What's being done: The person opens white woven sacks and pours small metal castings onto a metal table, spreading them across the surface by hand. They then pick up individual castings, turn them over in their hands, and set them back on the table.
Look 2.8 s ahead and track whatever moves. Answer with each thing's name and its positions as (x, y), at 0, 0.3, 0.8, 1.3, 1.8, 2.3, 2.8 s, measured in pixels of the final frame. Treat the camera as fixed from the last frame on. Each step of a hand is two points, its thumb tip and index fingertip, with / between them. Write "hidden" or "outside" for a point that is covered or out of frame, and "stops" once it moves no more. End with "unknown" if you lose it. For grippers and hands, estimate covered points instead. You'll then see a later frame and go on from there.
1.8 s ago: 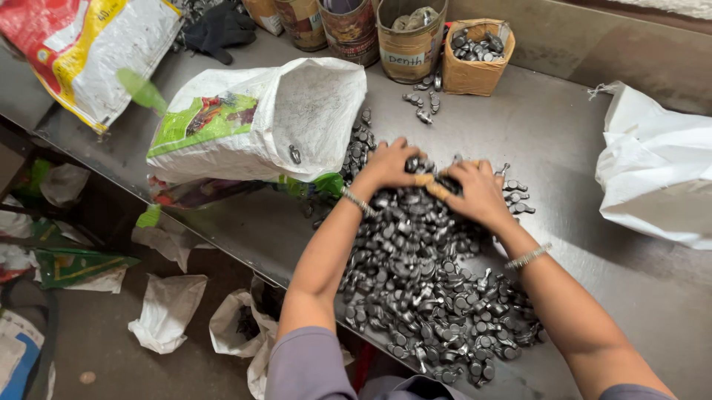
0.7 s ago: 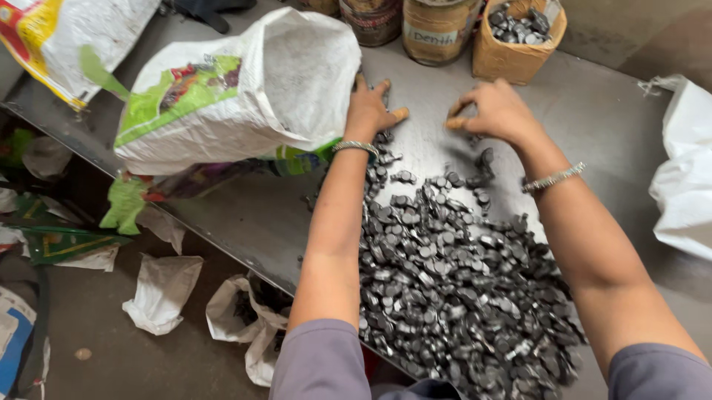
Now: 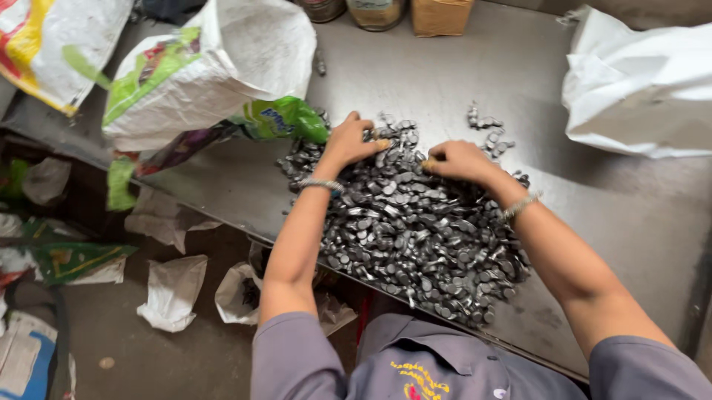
white woven sack with green label: (211, 76) (211, 76) (211, 76) (185, 82) (285, 112) (306, 153) (350, 111)
pile of small metal castings: (414, 228) (419, 222) (421, 222) (413, 221) (434, 249) stops
left hand: (389, 147)/(373, 133) (393, 188)/(387, 176) (354, 129)/(341, 120) (259, 76)/(253, 75) (369, 177)/(366, 184) (350, 241)/(348, 236) (283, 217)/(228, 229)
right hand: (423, 169)/(433, 164) (446, 213)/(456, 206) (459, 164)/(463, 156) (477, 228)/(477, 208) (419, 156)/(389, 129) (385, 205)/(342, 205) (455, 97)/(442, 90)

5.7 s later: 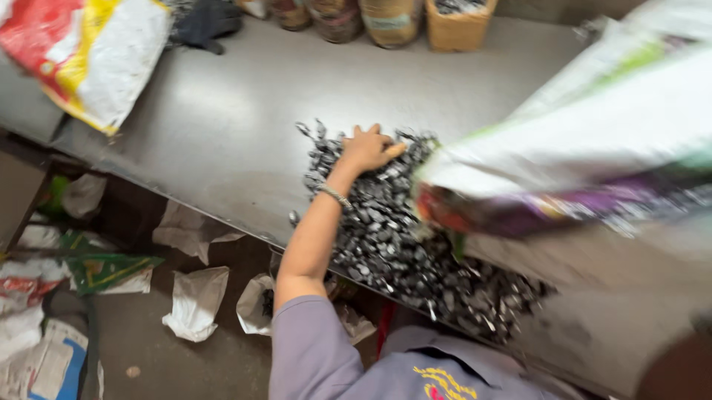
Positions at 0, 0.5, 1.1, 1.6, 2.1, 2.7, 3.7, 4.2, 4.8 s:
white woven sack with green label: hidden (532, 117) (524, 149) (493, 125) (485, 159) (500, 158) (478, 118) (488, 137) (482, 160)
pile of small metal castings: (406, 239) (445, 255) stops
left hand: (400, 147)/(388, 145) (315, 156)/(329, 128) (472, 206)/(410, 170) (420, 138)/(422, 110) (403, 200)/(414, 200) (424, 132)/(426, 112) (408, 106)/(425, 114) (514, 155)/(490, 48) (412, 143)/(398, 163)

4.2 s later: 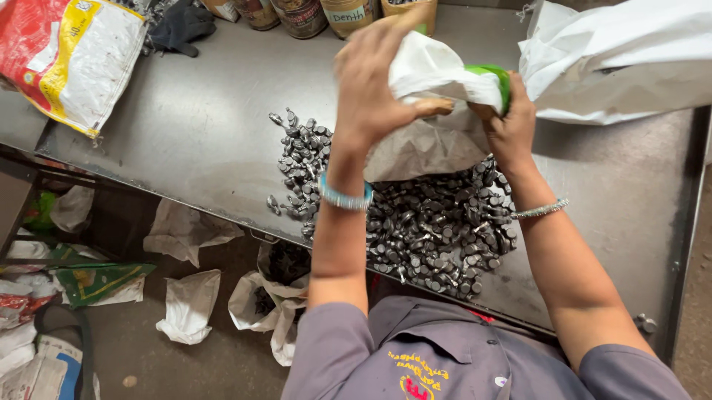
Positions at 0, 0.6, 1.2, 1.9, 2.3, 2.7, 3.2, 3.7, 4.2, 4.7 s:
white woven sack with green label: (434, 106) (437, 132) (452, 81) (450, 88) (433, 117) (426, 128) (443, 100) (435, 82) (450, 97) (389, 103)
left hand: (448, 113)/(413, 18) (373, 121)/(364, 143) (376, 89)/(367, 101) (420, 72)/(416, 82) (382, 113)/(378, 110) (339, 61)/(341, 73) (368, 58)/(338, 43) (384, 44)/(395, 3) (438, 52)/(453, 31) unknown
right hand: (467, 95)/(490, 76) (494, 117)/(502, 141) (456, 134)/(463, 124) (412, 90)/(417, 60) (400, 98)/(404, 67) (413, 121)/(417, 89) (433, 91)/(444, 55) (409, 140)/(412, 113) (429, 140)/(427, 110) (493, 275)/(489, 239)

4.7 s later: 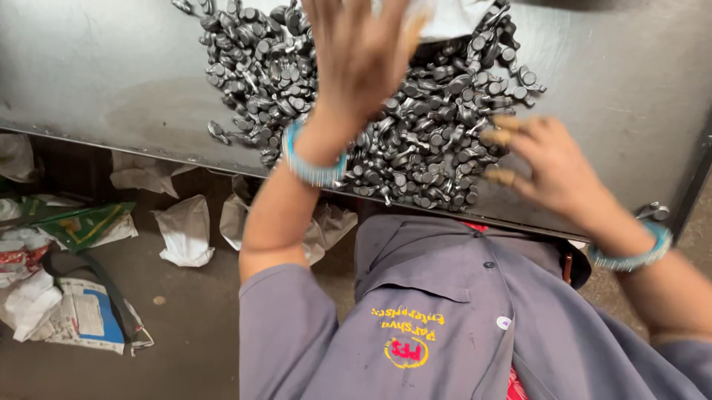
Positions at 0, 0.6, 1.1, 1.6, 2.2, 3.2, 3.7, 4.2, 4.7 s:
white woven sack with green label: outside outside (318, 13) (356, 14) (408, 16) (409, 13) (433, 15) (426, 8) (426, 8)
pile of small metal castings: (384, 117) (384, 117) (384, 117) (384, 117) (384, 117) (384, 117) (384, 117) (379, 100) (377, 85)
small metal casting: hidden hidden hidden hidden (527, 171) (555, 162) (506, 77) hidden hidden
right hand: (487, 174)/(484, 132) (459, 205)/(457, 167) (469, 207)/(472, 172) (503, 156)/(507, 134) (522, 176)/(549, 154) (570, 161)/(551, 150) (510, 119)/(518, 82) (474, 209)/(468, 176) (469, 176)/(444, 154)

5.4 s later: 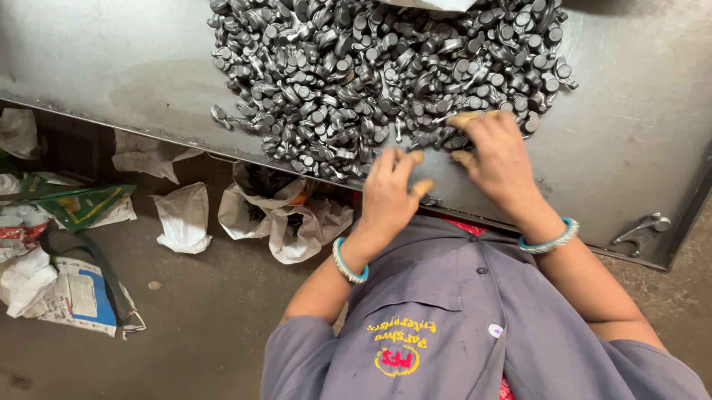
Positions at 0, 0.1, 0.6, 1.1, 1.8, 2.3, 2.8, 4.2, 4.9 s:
small metal casting: hidden hidden (508, 166) (513, 165) (497, 169) (543, 158) (670, 123) stops
handful of small metal castings: hidden hidden (454, 154) (470, 159) (463, 167) (448, 168) (448, 159) (456, 176) (473, 171)
left hand: (427, 182)/(418, 151) (432, 203)/(424, 173) (460, 181)/(454, 163) (495, 161)/(493, 136) (475, 158)/(475, 147) (471, 166)/(466, 151) (460, 166)/(462, 136) (453, 153)/(469, 164) (481, 168)/(487, 168)
right hand: (461, 156)/(455, 127) (457, 156)/(452, 139) (510, 181)/(537, 156) (513, 175)/(533, 158) (512, 179)/(516, 159) (549, 163)/(558, 157) (500, 158)/(489, 138) (492, 172)/(496, 157) (518, 164)/(516, 150)

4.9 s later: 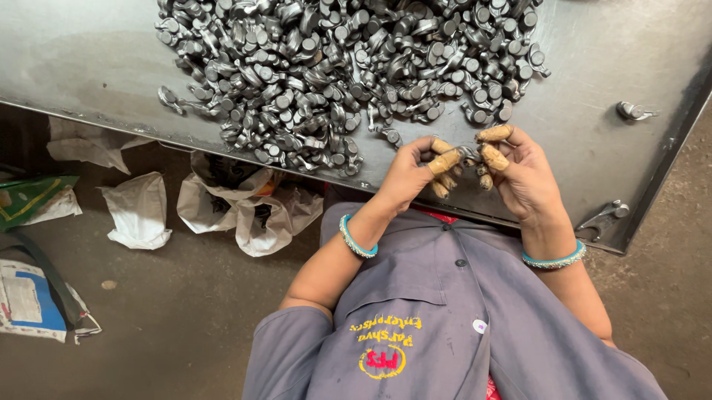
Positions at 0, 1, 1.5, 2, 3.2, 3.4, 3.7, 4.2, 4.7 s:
handful of small metal castings: (445, 159) (383, 154) (395, 149) (439, 175) (422, 173) (424, 175) (411, 167) (403, 163) (427, 172)
small metal casting: hidden (444, 145) (483, 155) (464, 174) hidden hidden hidden hidden hidden
small metal casting: hidden hidden hidden hidden (508, 153) (496, 153) (451, 153) hidden hidden
left hand: (454, 156)/(459, 155) (414, 155)/(409, 136) (411, 153)/(399, 134) (435, 141)/(452, 150) (420, 136)/(437, 153) (424, 137)/(450, 151) (401, 124)/(432, 140) (392, 126)/(419, 135) (429, 143)/(447, 141)
right hand: (489, 151)/(487, 137) (435, 158)/(448, 138) (500, 145)/(484, 138) (477, 155)/(471, 149) (520, 143)/(505, 144) (501, 149)/(491, 145) (457, 153)/(461, 136) (471, 161)/(482, 140) (481, 164)/(483, 144)

